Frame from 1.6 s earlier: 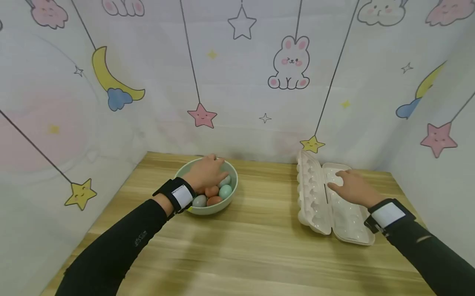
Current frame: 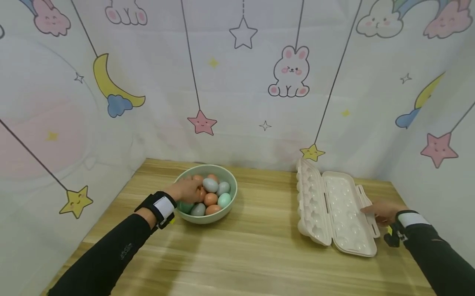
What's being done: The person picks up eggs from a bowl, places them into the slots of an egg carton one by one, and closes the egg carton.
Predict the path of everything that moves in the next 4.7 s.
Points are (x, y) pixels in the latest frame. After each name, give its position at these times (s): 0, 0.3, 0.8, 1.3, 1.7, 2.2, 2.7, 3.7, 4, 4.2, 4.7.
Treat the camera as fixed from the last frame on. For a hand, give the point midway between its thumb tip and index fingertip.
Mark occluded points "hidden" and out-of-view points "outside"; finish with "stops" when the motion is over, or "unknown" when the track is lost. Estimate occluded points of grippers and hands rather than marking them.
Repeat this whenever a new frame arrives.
white plastic egg carton: (334, 210) (333, 212) (329, 212) (324, 217) (322, 224) (318, 229) (314, 233) (309, 235) stops
brown egg: hidden hidden hidden hidden (208, 179) (236, 172) (251, 179) (277, 191) stops
left hand: (199, 191) (199, 191) (199, 190) (199, 188) (209, 183) (236, 175) (260, 176) (275, 190) stops
right hand: (356, 212) (356, 214) (353, 213) (350, 211) (346, 212) (340, 215) (335, 215) (330, 213) stops

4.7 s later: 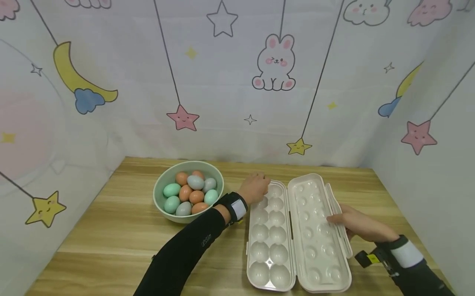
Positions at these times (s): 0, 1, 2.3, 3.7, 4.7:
grey egg: (195, 183) hidden (202, 182) (231, 172) (280, 189)
left hand: (260, 189) (236, 171) (198, 187) (229, 176) (275, 188)

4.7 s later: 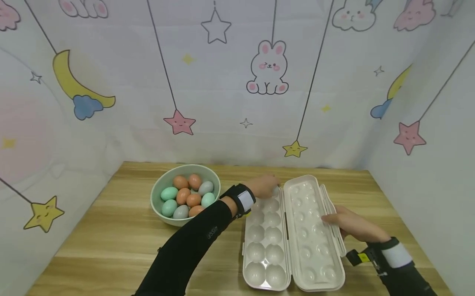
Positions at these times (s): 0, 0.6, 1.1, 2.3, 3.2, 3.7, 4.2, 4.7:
brown egg: (195, 181) (195, 181) (195, 181) hidden hidden hidden hidden (217, 171)
left hand: (271, 190) (271, 188) (271, 188) (201, 179) (197, 184) (198, 187) (195, 178) (215, 174)

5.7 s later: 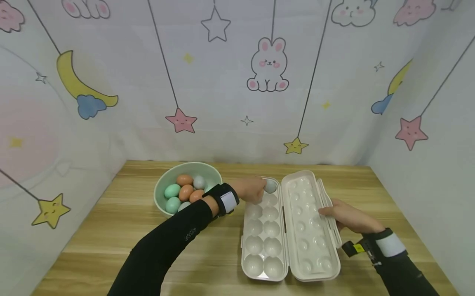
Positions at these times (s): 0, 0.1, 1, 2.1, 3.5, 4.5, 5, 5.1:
grey egg: (199, 182) (199, 182) (199, 182) hidden (210, 174) (255, 179) (272, 193) (272, 194)
left hand: (257, 192) (256, 193) (257, 194) (202, 178) (207, 176) (254, 183) (268, 192) (268, 193)

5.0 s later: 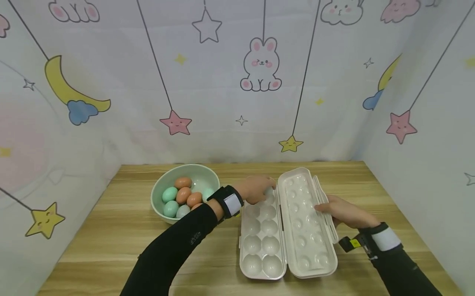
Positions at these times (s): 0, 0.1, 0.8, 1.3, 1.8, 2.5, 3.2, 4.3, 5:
mint green egg: (208, 194) (208, 194) (208, 194) (208, 194) (208, 194) (208, 194) (211, 194) (217, 175) (245, 195)
left hand: (265, 191) (265, 192) (267, 196) (267, 197) (257, 178) (213, 177) (207, 198) (216, 178) (241, 197)

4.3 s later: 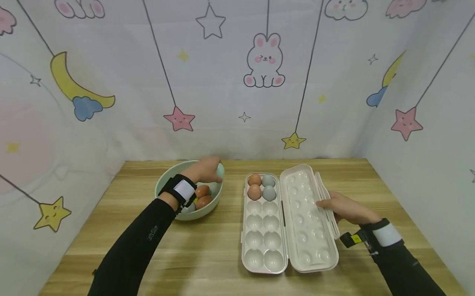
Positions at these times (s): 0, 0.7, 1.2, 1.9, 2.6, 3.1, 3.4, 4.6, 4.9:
mint green egg: (220, 171) (248, 191) (257, 202) (257, 208) stops
left hand: (219, 174) (244, 193) (255, 205) (253, 209) (254, 207) (249, 187) (229, 177) (205, 191) (207, 189)

